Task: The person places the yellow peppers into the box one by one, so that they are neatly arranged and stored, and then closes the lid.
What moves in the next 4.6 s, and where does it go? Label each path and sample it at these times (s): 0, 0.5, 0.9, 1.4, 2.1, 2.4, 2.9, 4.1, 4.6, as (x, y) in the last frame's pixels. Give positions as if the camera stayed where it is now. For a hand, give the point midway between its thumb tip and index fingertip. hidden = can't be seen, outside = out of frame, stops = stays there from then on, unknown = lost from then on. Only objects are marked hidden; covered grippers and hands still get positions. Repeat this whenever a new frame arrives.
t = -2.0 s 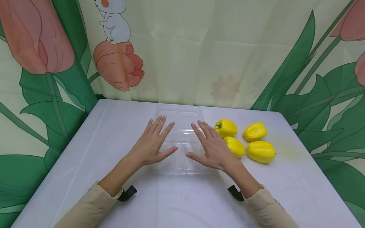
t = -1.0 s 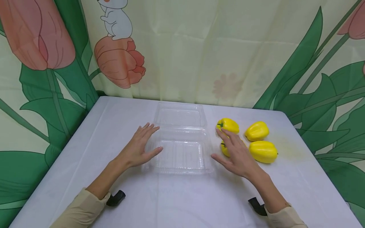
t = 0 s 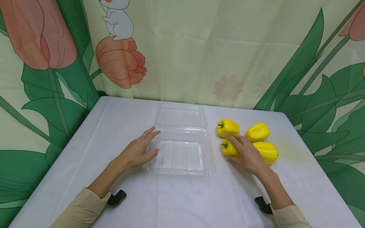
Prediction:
yellow bell pepper: (233, 148) (233, 147) (232, 147) (229, 142) (227, 133) (223, 131) (214, 130) (196, 129) (190, 129)

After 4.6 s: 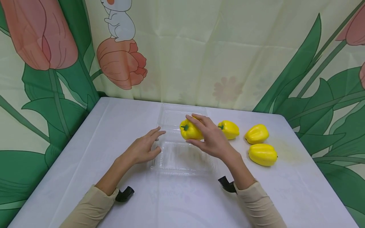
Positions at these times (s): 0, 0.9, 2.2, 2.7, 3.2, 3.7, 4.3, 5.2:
yellow bell pepper: (192, 130) (184, 133) (175, 143) (173, 145) stops
right hand: (189, 130) (180, 132) (170, 143) (168, 144) (168, 144) (168, 145) (173, 143) (185, 139)

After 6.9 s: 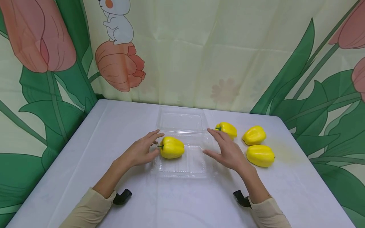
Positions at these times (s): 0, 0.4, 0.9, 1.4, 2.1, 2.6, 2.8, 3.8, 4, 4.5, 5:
right hand: (208, 141) (214, 142) (220, 142) (225, 141) (234, 139) (239, 141) (242, 142) (252, 145) (253, 145) (255, 147) (255, 151)

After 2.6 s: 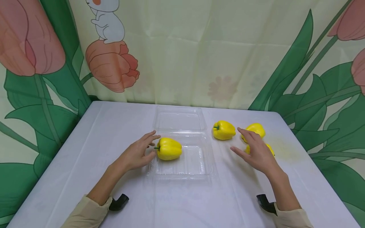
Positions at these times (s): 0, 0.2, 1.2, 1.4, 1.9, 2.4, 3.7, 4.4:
yellow bell pepper: (260, 153) (260, 153) (260, 153) (260, 153) (260, 154) (259, 153) (255, 149) (248, 146)
right hand: (237, 140) (240, 141) (251, 143) (252, 144) (254, 146) (254, 150) (251, 146) (244, 144)

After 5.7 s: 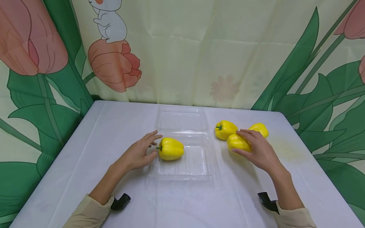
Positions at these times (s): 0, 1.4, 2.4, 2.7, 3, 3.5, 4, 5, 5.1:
yellow bell pepper: hidden (231, 139) (225, 138) (223, 138) (220, 138) (214, 138) (208, 137) (199, 142) (198, 143)

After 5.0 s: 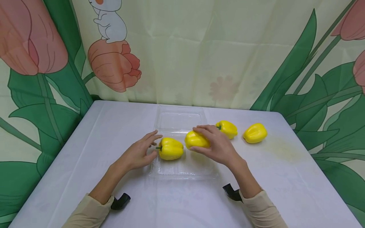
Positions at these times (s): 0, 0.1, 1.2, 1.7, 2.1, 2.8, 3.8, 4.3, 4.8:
yellow bell pepper: (198, 141) (198, 142) (195, 145) stops
right hand: (195, 140) (193, 141) (190, 144) (189, 147) (189, 148) (191, 146) (199, 139) (207, 133) (216, 128)

